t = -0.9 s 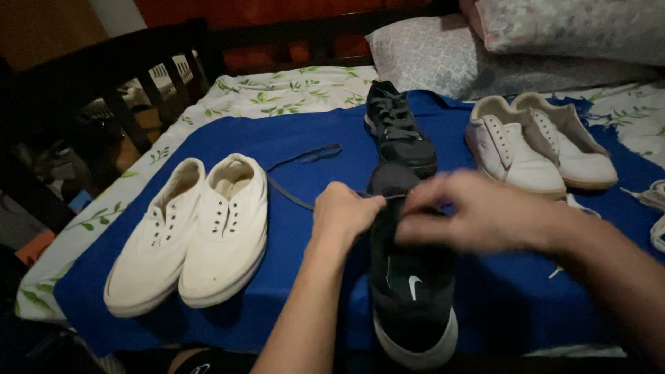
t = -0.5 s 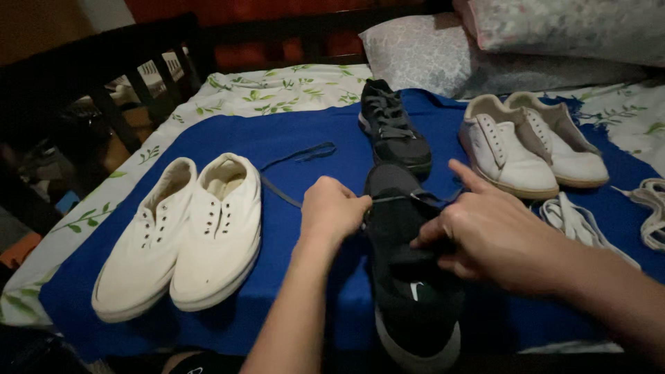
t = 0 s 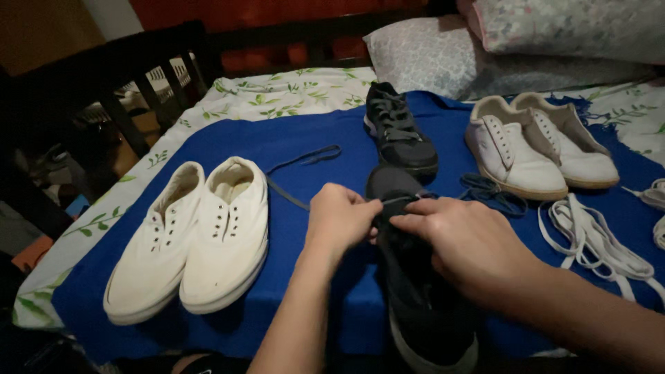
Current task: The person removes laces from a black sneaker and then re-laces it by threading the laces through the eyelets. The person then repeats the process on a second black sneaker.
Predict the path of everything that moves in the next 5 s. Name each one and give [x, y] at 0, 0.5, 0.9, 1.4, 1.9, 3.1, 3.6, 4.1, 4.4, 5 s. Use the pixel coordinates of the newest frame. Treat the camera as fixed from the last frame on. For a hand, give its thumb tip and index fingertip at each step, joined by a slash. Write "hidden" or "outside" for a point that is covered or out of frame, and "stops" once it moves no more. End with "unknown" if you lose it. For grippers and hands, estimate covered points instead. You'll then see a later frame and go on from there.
black sneaker with white swoosh insole: [421, 270] [421, 265] [430, 265] [439, 269] [428, 263] [427, 256] [427, 256] [427, 256] [427, 256] [422, 262]
dark gray shoelace: [398, 198] [403, 199] [409, 199] [414, 198] [412, 200] [385, 124] [379, 129] [388, 115] [391, 129] [366, 169]
left hand: [377, 204]/[371, 220] [380, 196]/[386, 202] [384, 192]/[386, 200] [383, 188]/[382, 201] [376, 186]/[369, 199] [283, 111]/[293, 114] [367, 98]/[342, 95] [362, 186]/[357, 177] [362, 227]/[353, 218] [365, 197]/[355, 188]
right hand: [449, 258]/[400, 223] [464, 172]/[459, 189] [430, 185]/[435, 197] [450, 192]/[447, 208] [461, 175]/[451, 182] [471, 127]/[472, 140] [388, 114]/[379, 134] [429, 24]/[434, 50] [442, 11]/[441, 39] [387, 208]/[399, 221]

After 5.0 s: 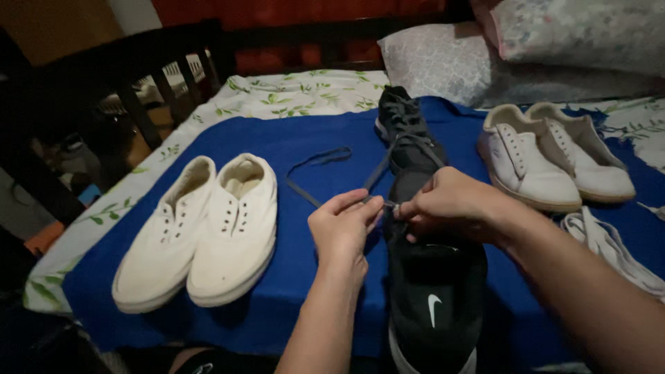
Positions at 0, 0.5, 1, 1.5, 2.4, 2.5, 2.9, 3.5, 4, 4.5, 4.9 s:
black sneaker with white swoosh insole: [434, 267] [448, 275] [450, 273] [450, 276] [442, 271] [440, 269] [439, 273] [434, 266] [447, 267] [450, 270] [444, 273]
dark gray shoelace: [380, 171] [386, 182] [388, 181] [387, 182] [390, 184] [387, 183] [407, 194] [439, 189] [448, 140] [399, 127] [390, 196]
left hand: [378, 199]/[368, 191] [400, 204]/[387, 196] [405, 205]/[393, 197] [405, 212]/[392, 206] [407, 215]/[396, 210] [409, 206]/[401, 206] [429, 216]/[420, 187] [406, 215]/[413, 175] [440, 93]/[439, 37] [333, 29]/[348, 10] [392, 64]/[401, 94]
right hand: [400, 212]/[412, 225] [429, 224]/[421, 219] [426, 221]/[419, 219] [425, 224]/[419, 220] [418, 217]/[424, 207] [425, 217]/[424, 206] [428, 222]/[422, 221] [490, 177]/[479, 187] [471, 190]/[456, 203] [477, 204]/[449, 194] [424, 223]/[434, 237]

